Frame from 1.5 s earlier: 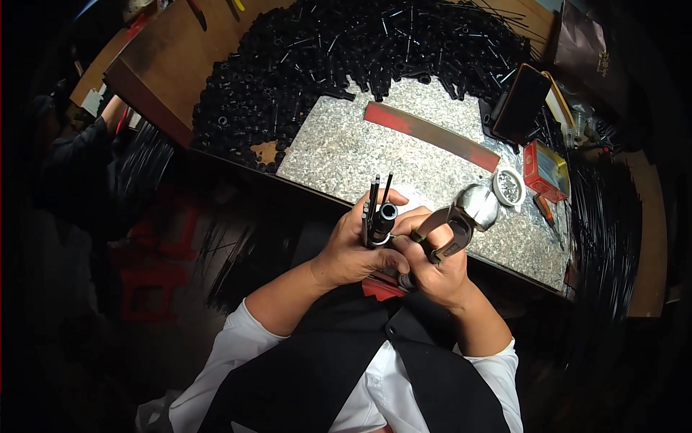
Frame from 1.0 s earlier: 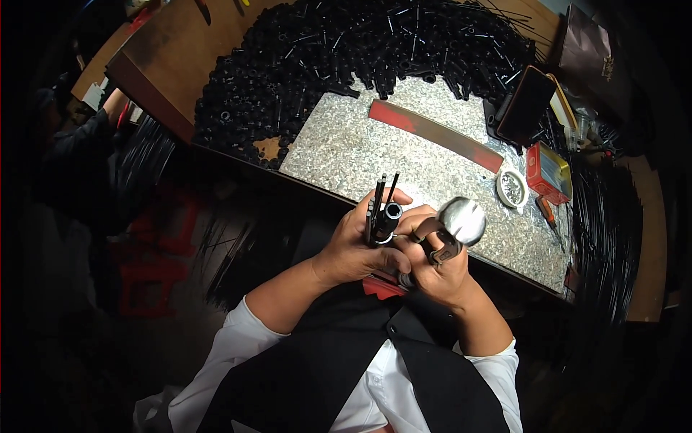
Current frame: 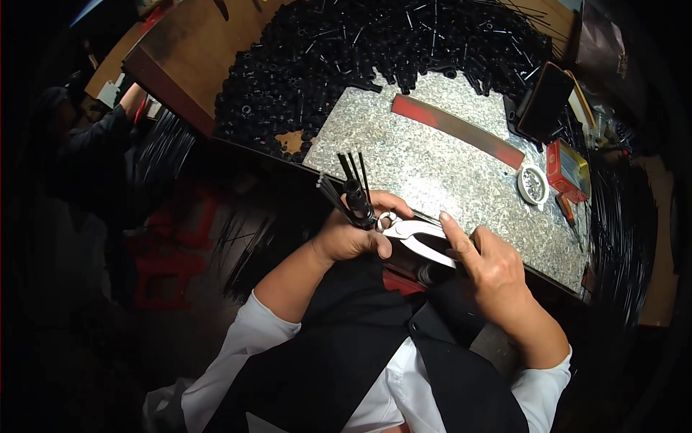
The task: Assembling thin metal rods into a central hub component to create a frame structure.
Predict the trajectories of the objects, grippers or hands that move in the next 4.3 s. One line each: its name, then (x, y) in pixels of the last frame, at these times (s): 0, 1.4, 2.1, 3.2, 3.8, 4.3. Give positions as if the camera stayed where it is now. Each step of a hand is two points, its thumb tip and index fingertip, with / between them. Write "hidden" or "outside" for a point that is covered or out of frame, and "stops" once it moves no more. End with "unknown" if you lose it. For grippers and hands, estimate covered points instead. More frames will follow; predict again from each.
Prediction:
green-handled pincers: (427, 236) (439, 245) (480, 214) stops
bundle of black metal ribs with runner: (357, 204) (361, 206) (315, 194) (450, 233) (412, 193) (434, 196)
left hand: (383, 259)/(407, 211) (410, 248)/(406, 230) (216, 154)/(293, 133) (499, 198)/(473, 148) (411, 172)/(404, 158) (469, 141)/(461, 132)
right hand: (464, 262)/(444, 218) (473, 269)/(447, 227) (433, 282)/(434, 256) (413, 266)/(425, 260) (444, 203)/(435, 178) (466, 167)/(454, 139)

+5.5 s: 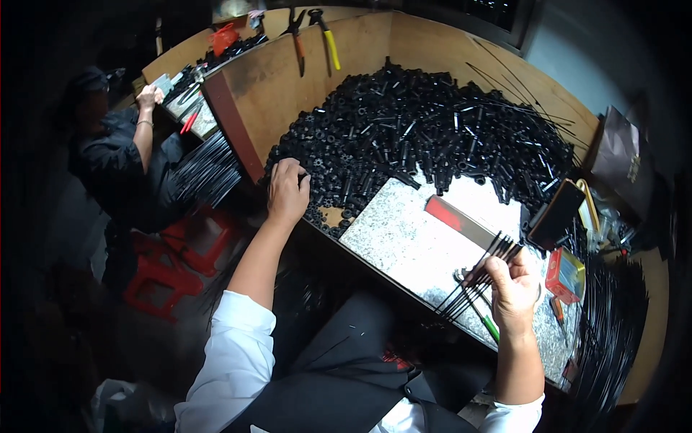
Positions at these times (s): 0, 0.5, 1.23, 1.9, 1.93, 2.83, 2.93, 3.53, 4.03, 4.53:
bundle of black metal ribs with runner: (479, 278) (467, 278) (462, 270) (461, 272) (461, 272) (462, 276) (461, 277) (469, 273) (447, 268) (449, 281)
black plastic hub: (303, 175) (448, 195) (469, 216) (471, 221) (472, 221) (481, 238) (480, 240) (482, 221) (452, 218) (448, 244)
left hand: (306, 177)/(302, 171) (435, 189)/(448, 180) (462, 220)/(475, 199) (470, 235)/(482, 211) (469, 234)/(482, 212) (463, 238)/(480, 230) (461, 241)/(478, 233) (480, 219)/(476, 178) (461, 241)/(464, 220) (456, 270)/(471, 241)
right hand: (491, 259)/(490, 248) (467, 271)/(467, 252) (464, 259)/(458, 235) (459, 257)/(460, 252) (459, 257)/(460, 252) (466, 262)/(448, 253) (461, 269)/(442, 261) (467, 267)/(451, 251) (444, 255)/(444, 259) (437, 275)/(457, 282)

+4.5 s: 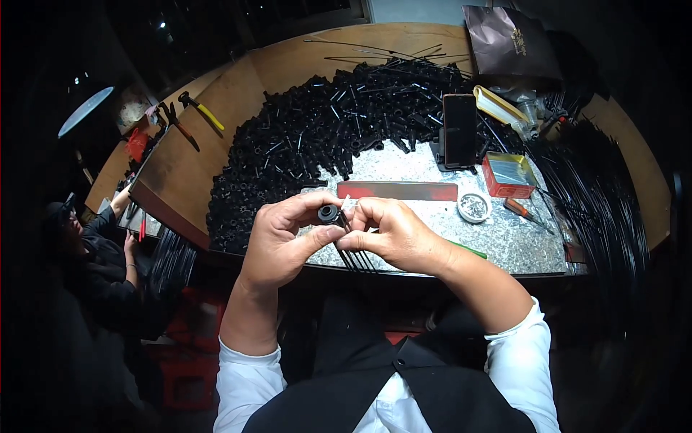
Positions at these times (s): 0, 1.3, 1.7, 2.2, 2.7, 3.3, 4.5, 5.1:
green-handled pincers: (463, 247) (433, 241) (409, 241) (401, 252) (437, 208) (412, 248) (397, 300) (408, 310)
bundle of black metal ribs with runner: (348, 240) (311, 249) (339, 267) (348, 274) (346, 278) (358, 278) (347, 292) (357, 292)
black plastic hub: (329, 213) (305, 238) (335, 260) (345, 266) (343, 271) (356, 273) (344, 288) (354, 288)
left hand: (340, 229)/(340, 200) (318, 227)/(322, 230) (354, 255)/(351, 255) (385, 294)/(350, 246) (378, 299)/(352, 246) (396, 290)/(363, 248) (371, 326)/(374, 284) (388, 318)/(378, 293)
right hand: (340, 242)/(365, 238) (435, 262)/(448, 253) (420, 272)/(439, 260) (447, 222)/(443, 204) (444, 235)/(430, 259) (440, 242)/(445, 221) (430, 320)/(435, 313) (433, 342)/(435, 334)

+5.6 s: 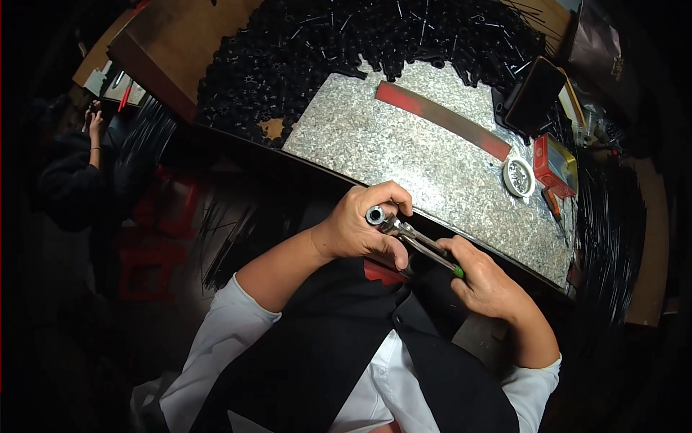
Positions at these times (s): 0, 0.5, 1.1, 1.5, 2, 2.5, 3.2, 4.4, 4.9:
green-handled pincers: (424, 246) (429, 238) (477, 155) (463, 152) (458, 149) (404, 179) (386, 201) (398, 193) (409, 230)
bundle of black metal ribs with runner: (376, 222) (378, 218) (361, 215) (358, 213) (356, 211) (358, 211) (359, 214) (351, 210) (340, 204)
black plastic hub: (375, 215) (376, 212) (359, 209) (356, 207) (353, 205) (356, 205) (358, 207) (350, 204) (338, 197)
left hand: (409, 269)/(405, 214) (416, 264)/(402, 190) (405, 247)/(386, 186) unknown
right hand: (460, 280)/(440, 246) (456, 264)/(453, 248) (506, 174)/(506, 163) (500, 159)/(497, 156) (485, 161)/(491, 155) (400, 202)/(398, 196) (376, 214)/(376, 201) (368, 220)/(381, 211) (440, 260)/(420, 205)

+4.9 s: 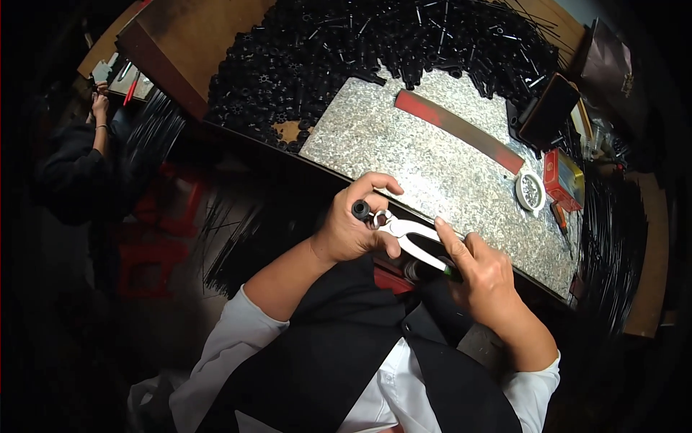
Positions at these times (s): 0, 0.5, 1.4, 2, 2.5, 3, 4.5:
green-handled pincers: (422, 240) (434, 239) (433, 256) (479, 208) (501, 221) stops
bundle of black metal ribs with runner: (363, 216) (376, 223) (377, 230) (123, 178) hidden hidden hidden
black plastic hub: (361, 209) (375, 216) (376, 223) (115, 162) hidden hidden hidden
left hand: (402, 258)/(397, 188) (419, 259)/(409, 199) (416, 262)/(411, 204) (151, 162)/(140, 88) (214, 130)/(237, 134) (289, 181)/(286, 170) (387, 230)/(380, 216)
right hand: (455, 273)/(440, 220) (474, 254)/(457, 223) (465, 283)/(450, 240) (473, 237)/(492, 200) (598, 280)/(612, 266) (602, 287)/(606, 284) (668, 232)/(664, 243)

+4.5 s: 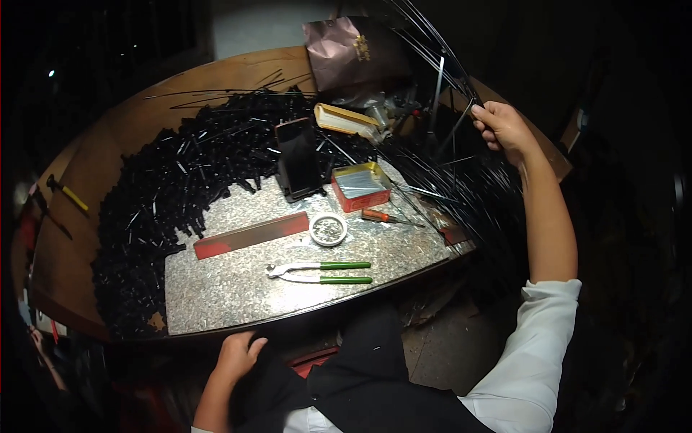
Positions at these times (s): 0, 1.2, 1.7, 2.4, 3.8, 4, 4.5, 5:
bundle of black hinged metal ribs: (460, 87) (193, 197) (180, 210) (177, 230) (168, 243) (160, 260) (171, 285) (158, 272)
left hand: (264, 341)/(255, 335) (114, 261)/(117, 223) (109, 281)/(103, 266) (139, 255)/(129, 227) (243, 264)/(175, 224) (147, 235)/(135, 229) (136, 241)/(132, 232) (171, 258)/(162, 249)
right hand: (474, 107)/(479, 119) (255, 199)/(272, 213) (247, 230)/(263, 224) (238, 236)/(253, 238) (205, 270)/(199, 242) (234, 302)/(226, 265) (299, 345)/(291, 320) (431, 222)/(435, 218)

